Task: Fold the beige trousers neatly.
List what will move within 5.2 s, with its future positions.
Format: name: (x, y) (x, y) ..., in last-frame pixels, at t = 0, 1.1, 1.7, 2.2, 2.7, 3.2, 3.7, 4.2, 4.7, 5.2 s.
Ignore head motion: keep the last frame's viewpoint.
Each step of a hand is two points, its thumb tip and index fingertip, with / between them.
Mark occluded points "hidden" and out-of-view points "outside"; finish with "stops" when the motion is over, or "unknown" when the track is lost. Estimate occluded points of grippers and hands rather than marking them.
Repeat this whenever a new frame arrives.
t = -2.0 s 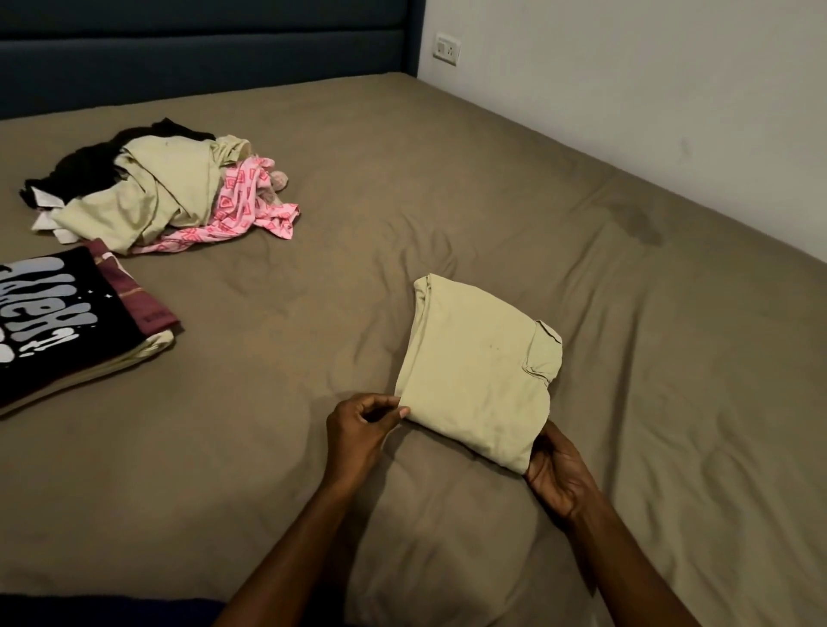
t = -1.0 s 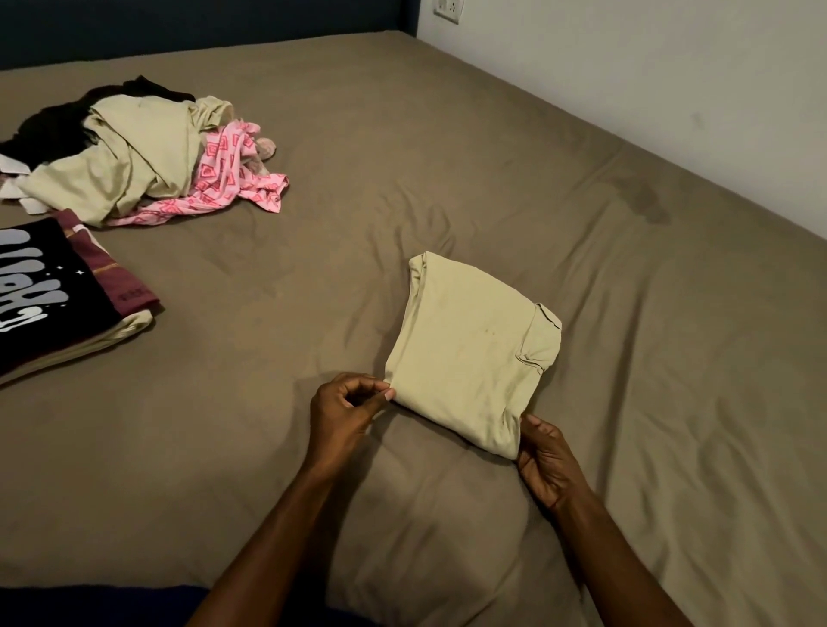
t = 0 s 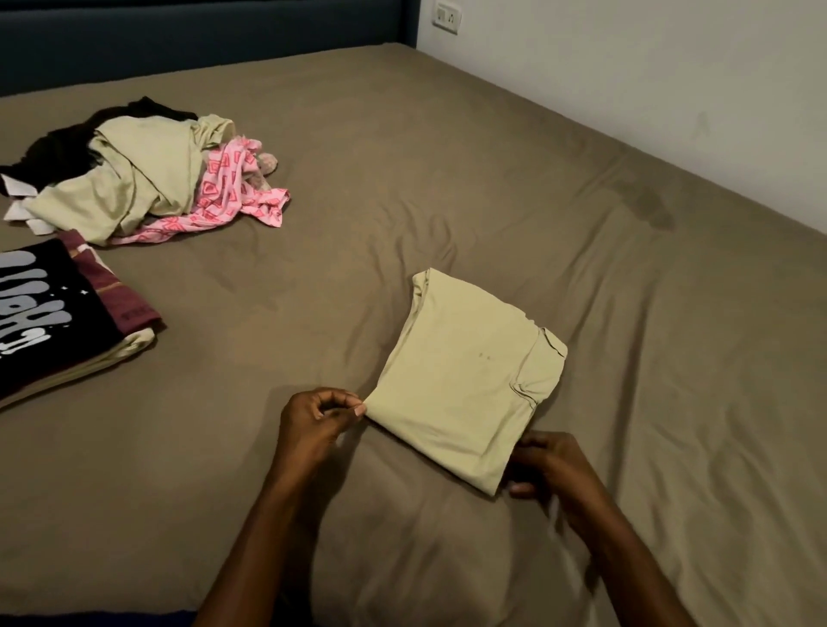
beige trousers: (465, 378) (463, 377) (463, 377) (463, 381) (469, 378) (310, 395) (141, 452) (114, 455) stops
left hand: (363, 413)/(360, 410) (467, 401)/(402, 358) (502, 472)/(434, 392) (418, 418)/(352, 406) (433, 406)/(415, 410) (209, 414)/(203, 406) outside (18, 454)/outside (82, 445)/outside (72, 378)/outside
right hand: (515, 461)/(505, 453) (435, 333)/(426, 304) (483, 357)/(479, 323) (480, 325)/(501, 308) (484, 328)/(490, 315) (364, 335)/(362, 319) (222, 369)/(227, 344) (173, 361)/(187, 323) (135, 387)/(160, 329) (173, 311)/(183, 298)

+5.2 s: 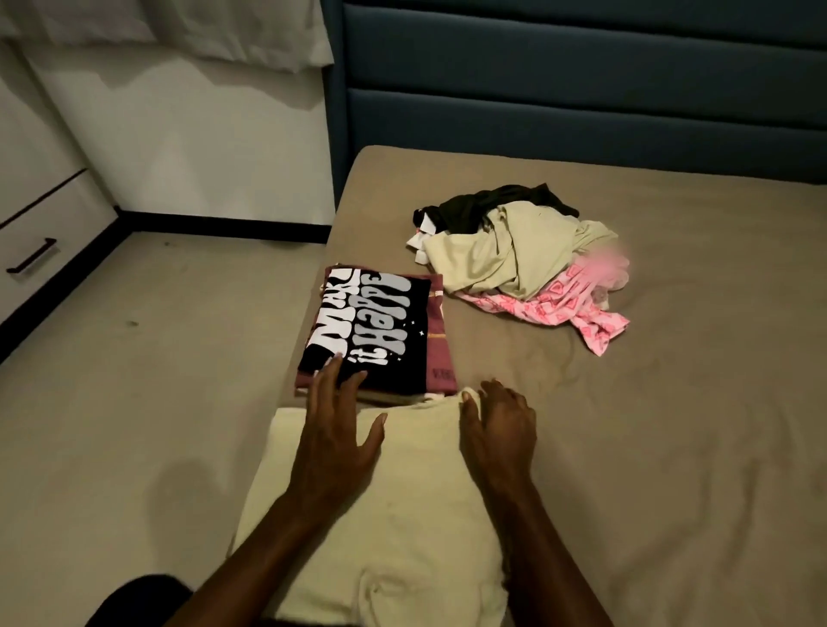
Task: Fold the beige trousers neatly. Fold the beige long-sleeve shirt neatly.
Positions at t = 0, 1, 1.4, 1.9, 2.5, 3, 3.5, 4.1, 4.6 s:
beige long-sleeve shirt: (517, 249) (538, 238) (601, 293) (643, 442) outside outside outside outside outside
left hand: (384, 417)/(362, 371) (521, 282)/(528, 279) (618, 329)/(622, 317) unknown
right hand: (473, 396)/(484, 384) (530, 299)/(531, 283) (637, 331)/(617, 312) unknown

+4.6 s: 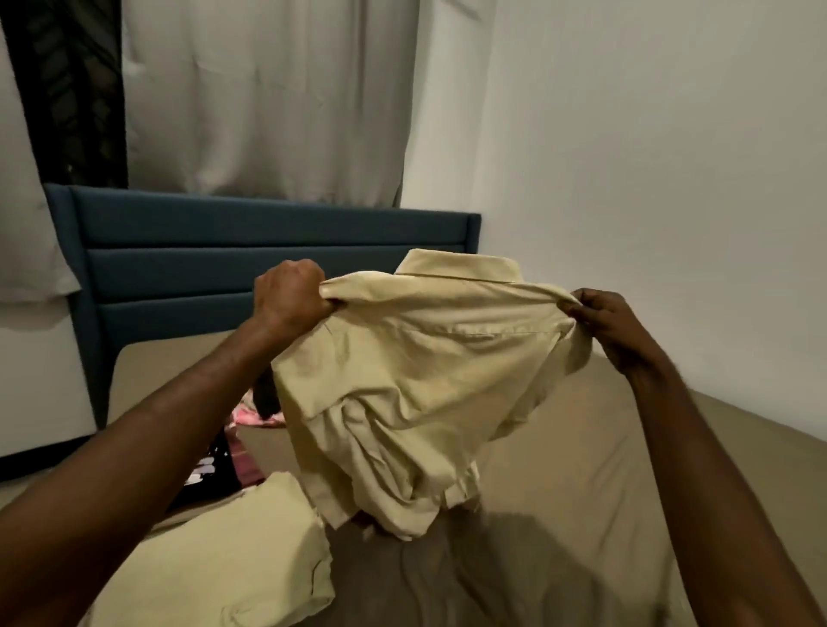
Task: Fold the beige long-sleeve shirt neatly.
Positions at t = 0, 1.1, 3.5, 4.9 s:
beige long-sleeve shirt: (420, 381) (519, 395) (490, 495) (484, 503)
left hand: (347, 293)/(314, 296) (431, 256)/(426, 260) (372, 530)/(375, 528) (383, 526)/(368, 553)
right hand: (562, 306)/(563, 314) (711, 261)/(703, 244) (627, 607)/(637, 602) unknown

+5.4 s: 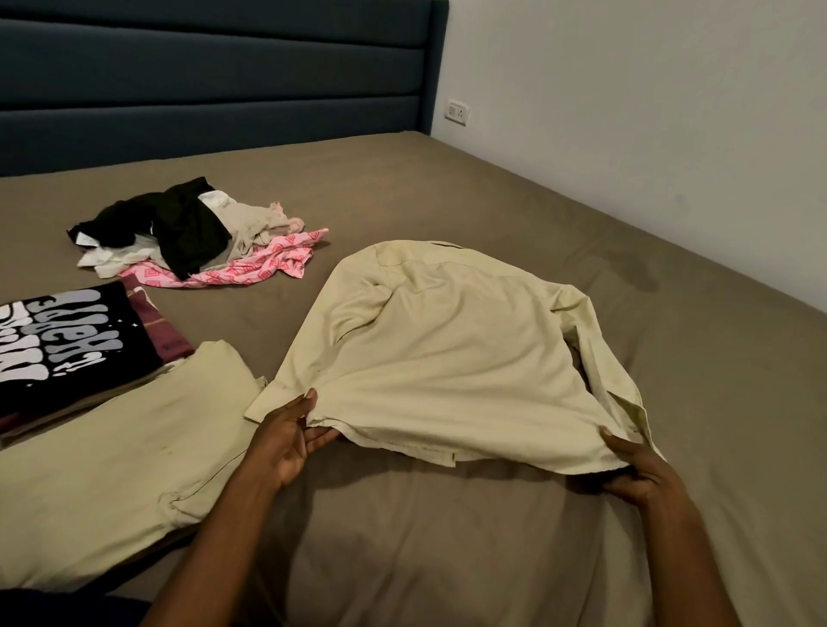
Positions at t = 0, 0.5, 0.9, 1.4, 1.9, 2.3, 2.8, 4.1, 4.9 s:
beige long-sleeve shirt: (452, 359) (456, 374) (455, 377) (456, 375) (454, 377) stops
left hand: (319, 394)/(325, 396) (322, 436)/(328, 437) (383, 454)/(379, 443) (416, 467)/(418, 456) (443, 488)/(449, 479) (451, 517)/(458, 515) (418, 425)/(421, 403) (380, 321)/(372, 316) (416, 264)/(412, 256)

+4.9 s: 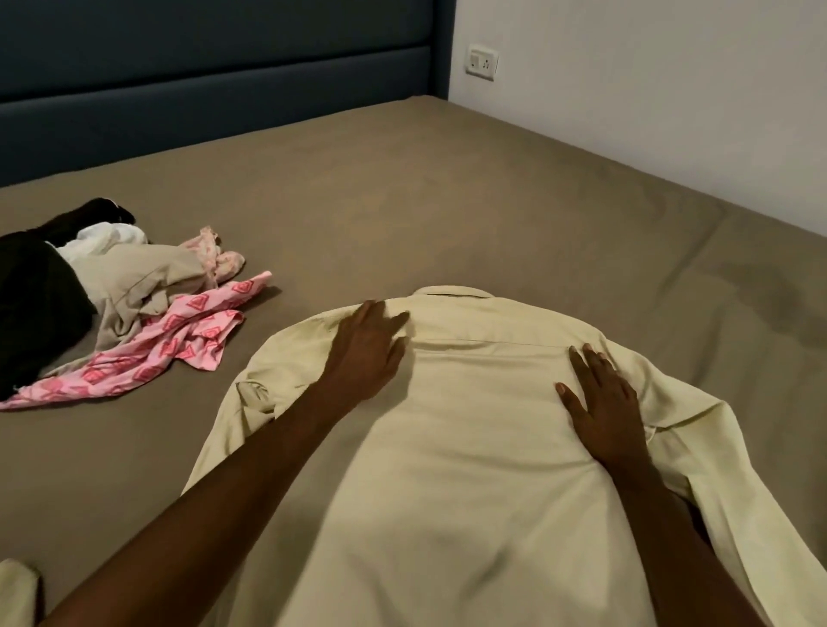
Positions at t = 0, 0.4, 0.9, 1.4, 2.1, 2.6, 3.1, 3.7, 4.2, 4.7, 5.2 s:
beige long-sleeve shirt: (472, 485) (472, 485) (472, 485) (458, 525) (471, 549) (478, 536) (505, 499) (487, 543) stops
left hand: (401, 338)/(398, 317) (411, 347)/(409, 315) (401, 413)/(376, 369) outside outside outside (176, 434)/(182, 459) (153, 451)/(153, 464) outside/(199, 572) outside outside
right hand: (564, 385)/(576, 350) (562, 386)/(582, 348) (556, 386)/(576, 354) (399, 421)/(432, 387) (290, 475)/(336, 425) (239, 578)/(322, 420) (237, 474)/(300, 395) (221, 450)/(267, 386) (294, 414)/(356, 363) outside/(431, 595) outside

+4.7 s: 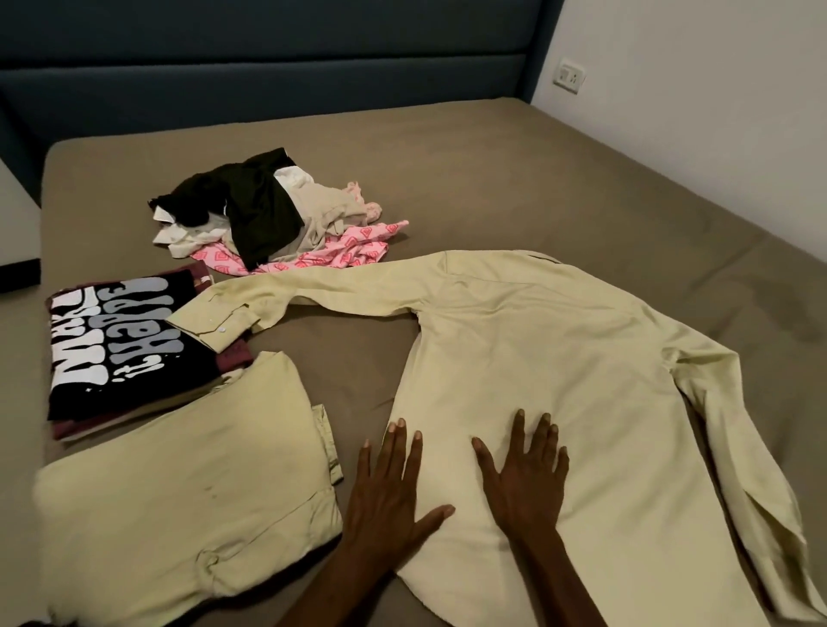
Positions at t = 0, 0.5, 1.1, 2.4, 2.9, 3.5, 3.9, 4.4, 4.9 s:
beige long-sleeve shirt: (556, 420) (556, 420) (556, 420) (556, 420) (556, 420) (556, 420) (556, 420) (538, 412) (541, 394)
left hand: (452, 502)/(414, 433) (448, 517)/(395, 444) (446, 528)/(393, 451) outside/(485, 532) (446, 550)/(413, 483) (411, 517)/(383, 482) (379, 525)/(371, 506) (235, 336)/(175, 333) (242, 334)/(199, 318)
right hand: (482, 442)/(528, 412) (509, 482)/(568, 472) (663, 549)/(712, 543) (605, 575)/(663, 539) (623, 563)/(668, 522) (503, 477)/(534, 436) (394, 431)/(425, 390) (382, 429)/(405, 387) (381, 432)/(405, 387)

